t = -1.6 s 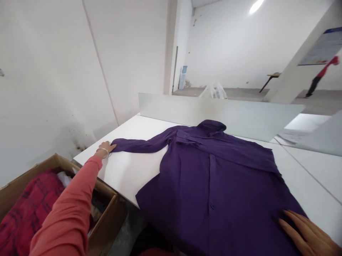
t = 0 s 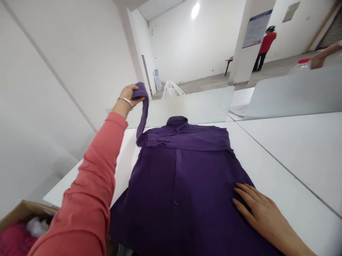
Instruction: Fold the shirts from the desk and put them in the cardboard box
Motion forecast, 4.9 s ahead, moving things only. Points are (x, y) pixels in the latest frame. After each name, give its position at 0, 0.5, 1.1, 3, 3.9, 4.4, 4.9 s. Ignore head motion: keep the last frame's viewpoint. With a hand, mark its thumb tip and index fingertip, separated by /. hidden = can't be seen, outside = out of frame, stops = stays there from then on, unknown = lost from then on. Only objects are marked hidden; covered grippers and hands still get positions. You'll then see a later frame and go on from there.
purple button-up shirt: (178, 174) (185, 169) (177, 171) (176, 185) (176, 185) (177, 190) (179, 188)
left hand: (137, 89)/(139, 87) (207, 123)/(206, 124) (154, 142)/(154, 138) (85, 201)/(88, 203) (104, 215)/(100, 206) (105, 226)/(103, 218) (94, 232)/(94, 222)
right hand: (233, 200)/(232, 190) (234, 202)/(232, 191) (235, 201)/(232, 190) outside outside outside outside

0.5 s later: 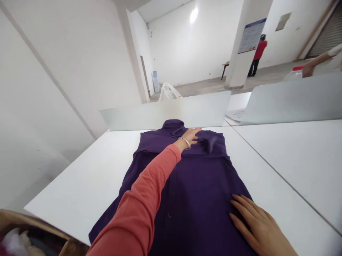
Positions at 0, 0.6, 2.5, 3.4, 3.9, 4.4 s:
purple button-up shirt: (179, 178) (171, 180) (170, 195) (170, 195) (171, 200) (173, 198)
left hand: (203, 128)/(202, 129) (149, 146)/(149, 142) (69, 215)/(72, 216) (89, 231)/(86, 219) (89, 244)/(88, 234) (77, 251)/(78, 238)
right hand: (231, 215)/(228, 201) (231, 214)/(228, 201) outside outside outside outside

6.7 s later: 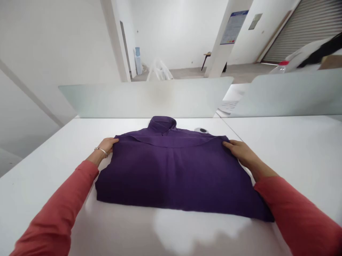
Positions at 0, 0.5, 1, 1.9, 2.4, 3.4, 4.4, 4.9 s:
purple button-up shirt: (174, 171) (174, 174) (171, 173) (170, 174) (177, 161) (168, 206) (172, 200) (173, 188)
left hand: (122, 139)/(117, 142) (127, 138)/(126, 137) (161, 157)/(162, 152) (167, 151)/(168, 141) (177, 182)/(178, 169) outside outside unknown
right hand: (222, 143)/(219, 144) (217, 142)/(215, 137) (184, 153)/(180, 147) (170, 146)/(169, 140) (219, 143)/(222, 136) (294, 255)/(277, 240) (231, 199)/(229, 182) (232, 160)/(226, 145)

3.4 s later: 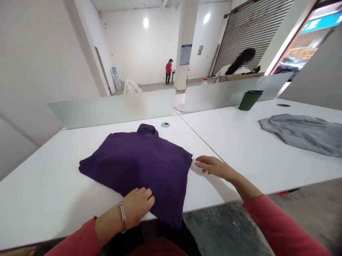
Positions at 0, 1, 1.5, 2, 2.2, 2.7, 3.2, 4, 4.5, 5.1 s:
purple button-up shirt: (143, 165) (145, 168) (137, 158) (123, 166) (124, 169) (125, 168) (123, 165) (128, 165) (129, 161) (129, 160)
left hand: (143, 212)/(152, 204) (171, 213)/(172, 201) (126, 172)/(131, 183) (88, 173)/(93, 169) (89, 175)/(91, 169) (91, 173)/(87, 170) (89, 174)/(86, 167) (119, 163)/(117, 155) (104, 167)/(97, 157) (103, 167)/(101, 168)
right hand: (195, 163)/(195, 164) (176, 153)/(178, 148) (167, 128)/(168, 124) (118, 136)/(122, 135) (120, 141)/(124, 140) (117, 147)/(119, 142) (126, 127)/(126, 128) (136, 146)/(139, 140) (171, 156)/(170, 153) (176, 180)/(177, 176)

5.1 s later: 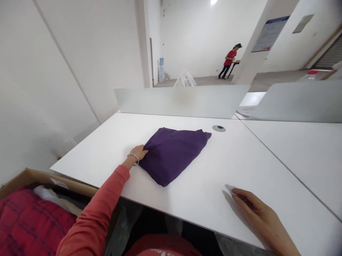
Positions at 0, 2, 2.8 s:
purple button-up shirt: (171, 153) outside outside
left hand: (148, 151)/(145, 151) outside outside

